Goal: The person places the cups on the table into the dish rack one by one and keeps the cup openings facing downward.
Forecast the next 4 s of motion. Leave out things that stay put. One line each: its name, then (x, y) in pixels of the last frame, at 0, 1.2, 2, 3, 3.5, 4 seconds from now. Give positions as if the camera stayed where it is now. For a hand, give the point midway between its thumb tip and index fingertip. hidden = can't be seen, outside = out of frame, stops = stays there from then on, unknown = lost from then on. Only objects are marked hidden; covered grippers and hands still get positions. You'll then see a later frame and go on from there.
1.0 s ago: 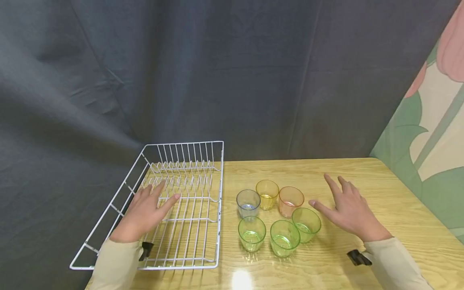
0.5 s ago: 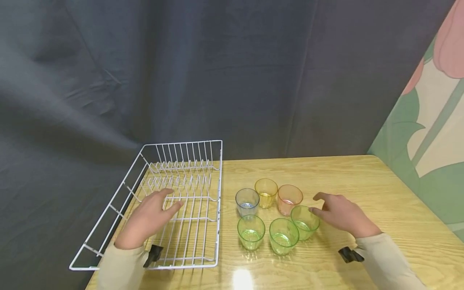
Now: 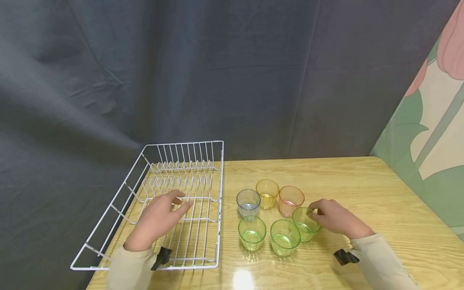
green translucent cup: (306, 224) (273, 195) (253, 194) (246, 204) (241, 211) (195, 196)
left hand: (194, 198) (247, 207) (250, 207) (247, 202) (244, 204) (196, 191)
right hand: (312, 215) (288, 186) (268, 186) (259, 204) (255, 213) (269, 205)

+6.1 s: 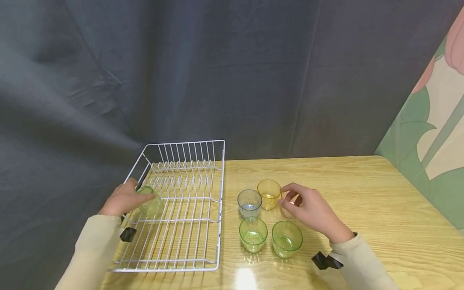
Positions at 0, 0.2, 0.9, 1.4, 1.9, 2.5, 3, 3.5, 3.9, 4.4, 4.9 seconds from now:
pink translucent cup: (291, 202) (291, 202) (291, 202) (291, 202) (291, 202) (294, 190) (289, 186) (272, 193) (259, 199) (256, 205) (252, 204)
left hand: (151, 189) (160, 189) (205, 209) (215, 216) (217, 217) (221, 208) (228, 207) (244, 209) (251, 208) stops
right hand: (286, 198) (290, 194) (302, 188) (303, 194) (304, 196) (308, 184) (301, 178) (285, 186) (272, 191) (270, 190) (264, 197)

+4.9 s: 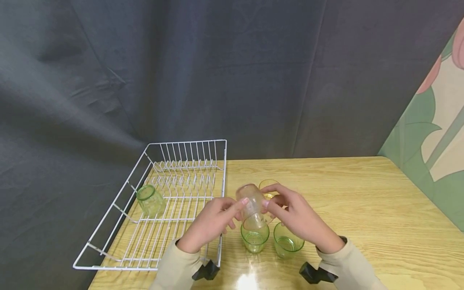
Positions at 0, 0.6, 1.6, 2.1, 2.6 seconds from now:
pink translucent cup: (254, 204) (250, 210) (248, 211) (230, 204) (196, 191)
left hand: (250, 208) (249, 205) (253, 202) (236, 197) (200, 183)
right hand: (266, 197) (260, 210) (259, 214) (265, 211) (268, 208)

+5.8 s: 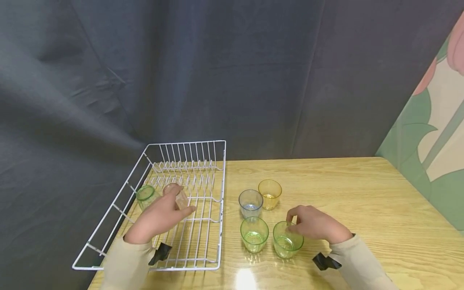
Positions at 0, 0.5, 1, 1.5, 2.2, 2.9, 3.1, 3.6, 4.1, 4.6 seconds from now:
green translucent cup: (288, 239) (286, 229) (282, 220) (284, 219) (283, 200) (262, 196) (257, 199) (254, 199) (251, 199) (249, 201)
left hand: (194, 198) (204, 200) (214, 203) (227, 208) (233, 210) (252, 205) (248, 205) (249, 209) (251, 208) (250, 205)
right hand: (292, 229) (293, 219) (290, 213) (293, 211) (295, 194) (275, 189) (270, 191) (269, 191) (264, 196) (262, 199)

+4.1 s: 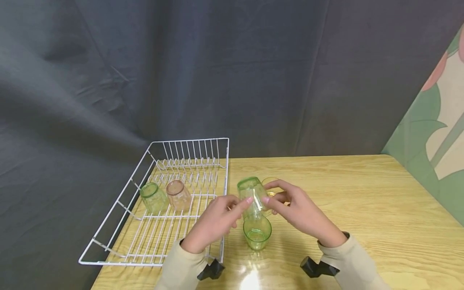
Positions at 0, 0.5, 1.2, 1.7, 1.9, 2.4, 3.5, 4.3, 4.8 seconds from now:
green translucent cup: (254, 197) (252, 199) (251, 203) (249, 207) (242, 203) (211, 193) (203, 199) (202, 196) (201, 194)
left hand: (254, 206) (253, 203) (252, 203) (251, 203) (243, 199) (213, 186) (204, 193) (202, 190) (208, 185)
right hand: (267, 194) (265, 198) (263, 204) (261, 208) (261, 206) (265, 206) (267, 218) stops

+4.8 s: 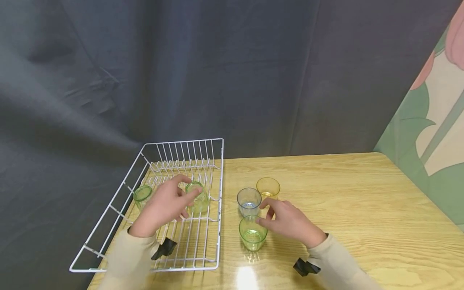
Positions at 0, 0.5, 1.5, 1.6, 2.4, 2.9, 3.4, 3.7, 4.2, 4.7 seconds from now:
green translucent cup: (253, 233) (253, 233) (254, 232) (255, 231) (255, 210) (251, 206) (247, 209) (249, 208) (246, 207) (245, 210)
left hand: (204, 186) (223, 214) (227, 212) (228, 210) (235, 212) (238, 211) (241, 210) (245, 212) stops
right hand: (263, 215) (260, 218) (264, 222) (265, 221) (267, 205) (265, 199) (261, 199) (263, 193) (258, 202) (257, 208)

